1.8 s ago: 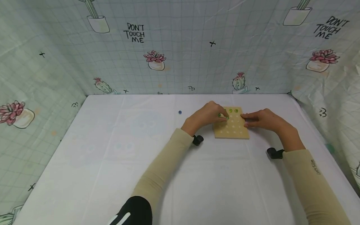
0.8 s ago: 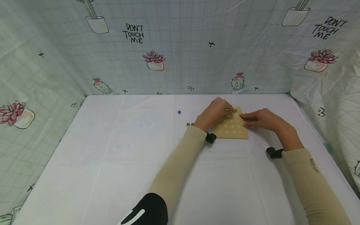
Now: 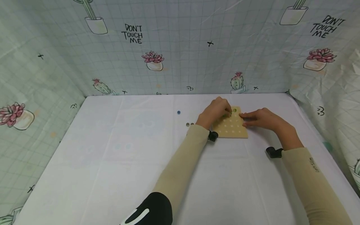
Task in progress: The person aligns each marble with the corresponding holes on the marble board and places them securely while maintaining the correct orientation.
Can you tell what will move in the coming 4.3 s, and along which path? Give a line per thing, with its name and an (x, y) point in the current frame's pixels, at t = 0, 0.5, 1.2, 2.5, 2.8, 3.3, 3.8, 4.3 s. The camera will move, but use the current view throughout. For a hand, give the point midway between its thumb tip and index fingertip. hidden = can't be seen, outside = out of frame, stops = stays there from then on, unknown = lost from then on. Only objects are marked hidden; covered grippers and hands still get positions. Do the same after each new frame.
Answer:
left hand: (231, 114) (231, 114) (231, 114) (184, 109) (179, 112) stops

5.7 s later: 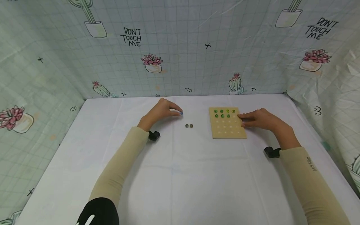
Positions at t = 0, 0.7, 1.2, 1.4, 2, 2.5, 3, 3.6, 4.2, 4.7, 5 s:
blue glass marble: (182, 114) (188, 113) (195, 114) (198, 114) (199, 114) (204, 115) (211, 114) (219, 113) (224, 114) (228, 113) (231, 112)
left hand: (180, 113) (187, 114) (194, 115) (196, 115) (198, 115) (204, 115) (211, 115) (218, 114) (224, 115) (227, 113) (230, 113)

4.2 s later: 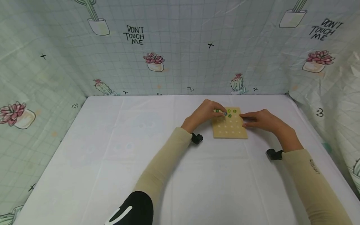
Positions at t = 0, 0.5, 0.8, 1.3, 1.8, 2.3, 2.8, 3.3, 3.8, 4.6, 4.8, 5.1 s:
blue glass marble: (226, 114) (230, 113) (232, 112) (234, 114) stops
left hand: (225, 115) (229, 113) (232, 113) (235, 114) (236, 115) (237, 116) (237, 116) (232, 113) (215, 111) (191, 116) (189, 118) (188, 122)

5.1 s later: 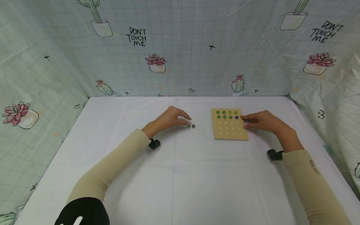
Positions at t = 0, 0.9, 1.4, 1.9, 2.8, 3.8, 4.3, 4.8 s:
brownish glass marble: (189, 126) (189, 126) (188, 125) (188, 125) (190, 124) (192, 122) (195, 121) (202, 121)
left hand: (189, 123) (188, 127) (187, 126) (186, 126) (188, 125) (190, 122) (194, 122) (200, 122)

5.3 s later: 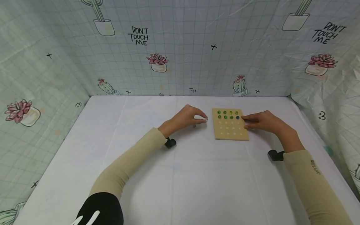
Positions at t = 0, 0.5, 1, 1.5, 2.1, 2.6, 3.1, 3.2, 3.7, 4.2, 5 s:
brownish glass marble: (206, 120) (209, 120) (213, 117) (215, 116) (216, 116) (218, 118) (218, 119) stops
left hand: (205, 121) (208, 120) (212, 118) (213, 116) (216, 117) (218, 119) (219, 120) (219, 120) (220, 121) (220, 121) (206, 118)

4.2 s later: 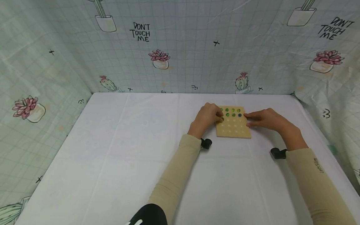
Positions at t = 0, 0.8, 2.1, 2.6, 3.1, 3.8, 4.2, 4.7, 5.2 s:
brownish glass marble: (196, 124) (196, 124) (196, 123) (196, 123) (197, 123) (199, 119) (200, 118) (203, 118) (207, 119)
left hand: (222, 119) (208, 116) (195, 125) (196, 125) (196, 125) (198, 119) (199, 118) (202, 119) (206, 119)

